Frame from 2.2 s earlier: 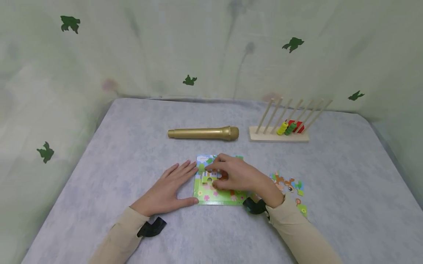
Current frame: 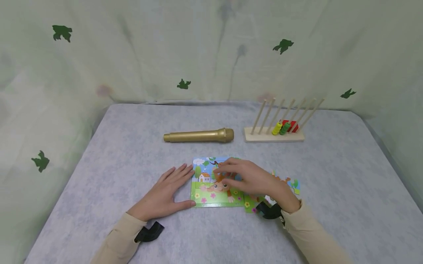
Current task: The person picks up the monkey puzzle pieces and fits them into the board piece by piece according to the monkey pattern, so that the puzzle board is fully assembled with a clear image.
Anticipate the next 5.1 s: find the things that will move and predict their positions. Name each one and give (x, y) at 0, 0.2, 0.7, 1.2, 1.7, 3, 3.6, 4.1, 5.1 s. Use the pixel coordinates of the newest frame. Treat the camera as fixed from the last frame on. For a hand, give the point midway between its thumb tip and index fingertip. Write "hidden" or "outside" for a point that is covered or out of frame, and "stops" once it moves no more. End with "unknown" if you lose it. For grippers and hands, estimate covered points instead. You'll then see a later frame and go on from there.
puzzle piece with monkey eye and body: (273, 184) (273, 184) (273, 184) (273, 184) (273, 184) (273, 185) (273, 183) (270, 181) (251, 178)
right hand: (212, 178) (219, 176) (238, 171) (252, 171) (256, 169) (262, 181) (264, 180) (262, 178) (243, 174)

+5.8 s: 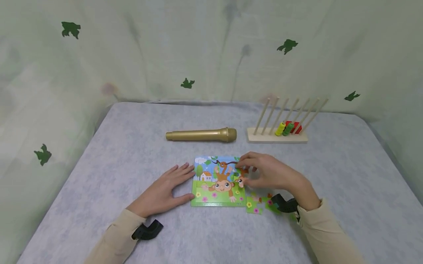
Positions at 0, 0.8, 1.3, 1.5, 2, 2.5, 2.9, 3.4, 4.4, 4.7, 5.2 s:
puzzle piece with monkey eye and body: (242, 178) (229, 180) (224, 182) (223, 182) (220, 182) stops
right hand: (234, 176) (223, 177) (216, 180) (215, 180) (212, 182) (212, 183) (211, 182) (212, 182) (213, 178) (214, 175) (226, 171)

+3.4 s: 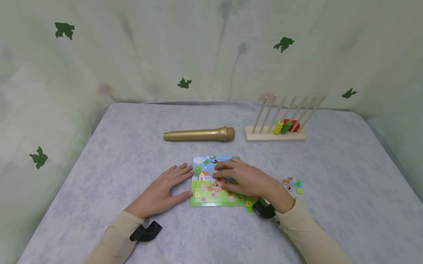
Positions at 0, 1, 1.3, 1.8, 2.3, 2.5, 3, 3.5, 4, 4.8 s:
right hand: (211, 182) (211, 178) (212, 175) (224, 171) (241, 171) (249, 168) (264, 171) (269, 175) (274, 176) (281, 185)

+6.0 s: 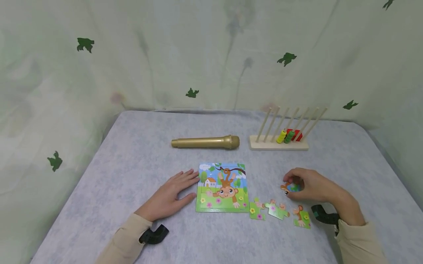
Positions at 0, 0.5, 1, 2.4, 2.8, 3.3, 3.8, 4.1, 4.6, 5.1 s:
puzzle piece with monkey eye and tree: (290, 188) (289, 187) (288, 186) (258, 181) (248, 182) (241, 185) (238, 186) (236, 187) stops
right hand: (279, 190) (278, 188) (277, 186) (247, 181) (238, 184) (232, 186) (227, 186) stops

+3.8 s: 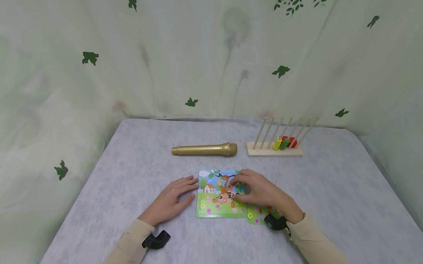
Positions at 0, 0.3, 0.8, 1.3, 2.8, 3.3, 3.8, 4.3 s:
left hand: (191, 190) (191, 190) (191, 190) (191, 190) (195, 188) (197, 196) stops
right hand: (226, 192) (224, 195) (223, 195) (224, 194) (243, 210) stops

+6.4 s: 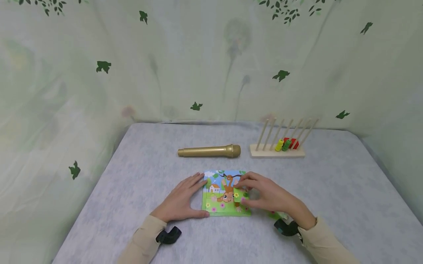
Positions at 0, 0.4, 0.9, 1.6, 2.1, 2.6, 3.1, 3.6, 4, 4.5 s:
green corner puzzle piece with flowers: (241, 195) (234, 195) (229, 197) (218, 200) (215, 204) stops
right hand: (232, 196) (226, 195) (220, 197) (209, 200) (206, 205) (204, 208) (204, 208) (204, 207) (205, 207) (204, 203)

